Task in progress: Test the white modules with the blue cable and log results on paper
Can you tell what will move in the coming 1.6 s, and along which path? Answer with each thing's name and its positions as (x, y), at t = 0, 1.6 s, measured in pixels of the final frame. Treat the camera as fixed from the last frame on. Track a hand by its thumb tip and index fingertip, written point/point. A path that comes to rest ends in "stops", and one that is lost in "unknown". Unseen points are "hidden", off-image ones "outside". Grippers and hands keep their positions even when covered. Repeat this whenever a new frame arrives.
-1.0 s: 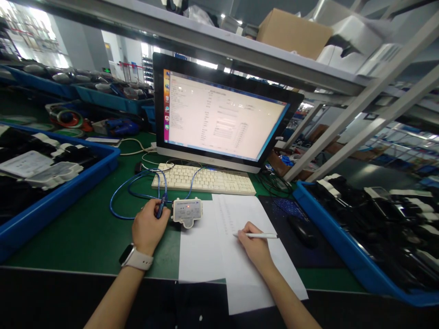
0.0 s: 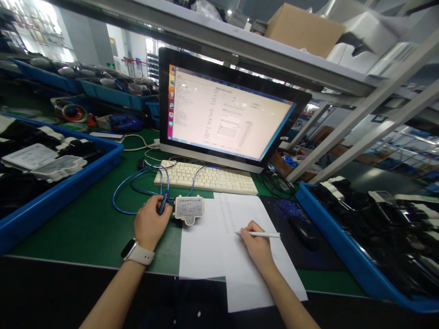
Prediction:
white pen: (259, 234) (264, 222)
right hand: (242, 230)/(247, 238) (253, 219)/(259, 230)

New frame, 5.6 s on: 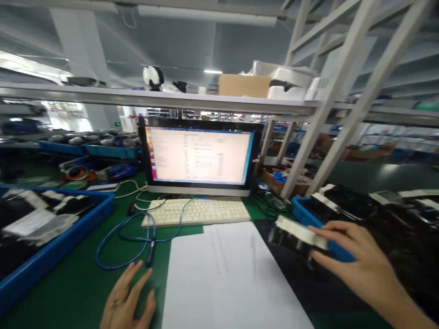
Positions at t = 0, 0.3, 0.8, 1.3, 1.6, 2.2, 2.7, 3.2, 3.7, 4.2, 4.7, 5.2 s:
white module with label: (299, 238) (169, 244) (166, 257) stops
right hand: (311, 247)/(312, 233) (185, 250)/(177, 244) (179, 262)/(177, 245) (172, 255)/(174, 243) stops

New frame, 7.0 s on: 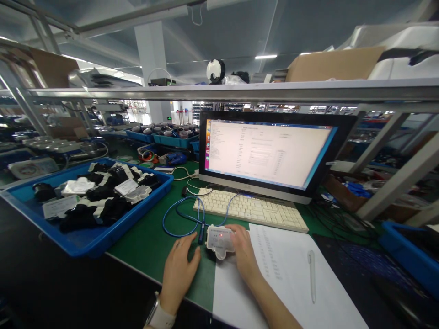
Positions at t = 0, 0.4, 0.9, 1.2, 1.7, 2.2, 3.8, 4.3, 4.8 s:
blue cable: (185, 215) (187, 213) (195, 200) (195, 200) (188, 211) (186, 214) (186, 214) (186, 215) (177, 214)
left hand: (197, 247)/(198, 233) (201, 231)/(202, 227) (215, 227)/(214, 218) (215, 230)/(215, 221) (211, 237)/(215, 230) (211, 241)/(216, 231) (211, 241)/(218, 233) (211, 241)/(218, 233) (203, 235)/(204, 226)
right hand: (233, 233)/(225, 230) (235, 232)/(225, 228) (235, 232)/(225, 228) (234, 232)/(225, 228) (259, 240)/(247, 229) (403, 303)/(398, 286) unknown

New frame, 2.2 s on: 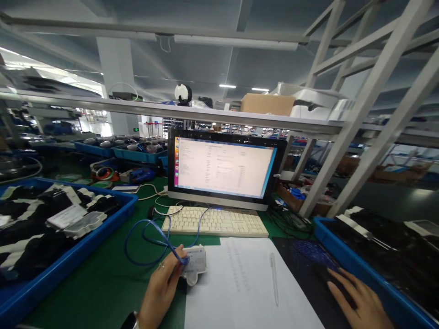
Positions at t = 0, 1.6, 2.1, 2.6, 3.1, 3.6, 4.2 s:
white pen: (274, 278) (274, 278) (274, 278) (274, 278) (273, 273) (275, 283) (266, 294)
blue cable: (151, 240) (151, 240) (150, 241) (139, 242) (145, 231) stops
left hand: (180, 266)/(186, 253) (180, 266)/(187, 255) (179, 266)/(187, 255) (171, 261)/(172, 251) (168, 255)/(166, 244) stops

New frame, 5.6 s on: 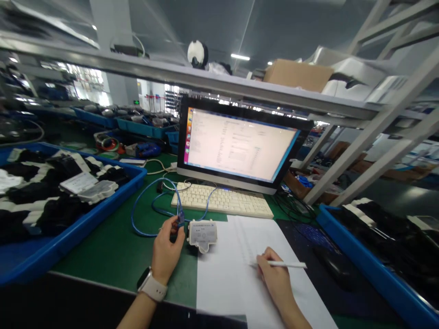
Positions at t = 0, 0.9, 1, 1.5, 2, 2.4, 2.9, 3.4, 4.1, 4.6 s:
white pen: (280, 264) (283, 260) (283, 260) (280, 259) (287, 265) (279, 263) (279, 264) (280, 264) (281, 264) (289, 260)
right hand: (258, 254)/(265, 267) (260, 252)/(267, 265) (260, 252)/(267, 265) (259, 252)/(266, 265) (265, 256)/(272, 267) (260, 257)/(267, 267) (260, 259)/(268, 269) (261, 259)/(269, 269) (262, 258)/(269, 269) (268, 254)/(276, 263)

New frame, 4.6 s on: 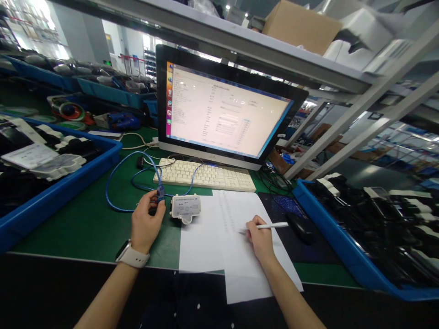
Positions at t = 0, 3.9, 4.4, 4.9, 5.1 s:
white module with label: hidden outside (214, 218) (184, 208) (184, 207)
white pen: (265, 227) (254, 219) stops
blue cable: (134, 180) (138, 189) stops
right hand: (248, 223)/(254, 230) (434, 215)/outside (227, 228)/(222, 207) (189, 214)/(188, 198) (186, 206)/(187, 199)

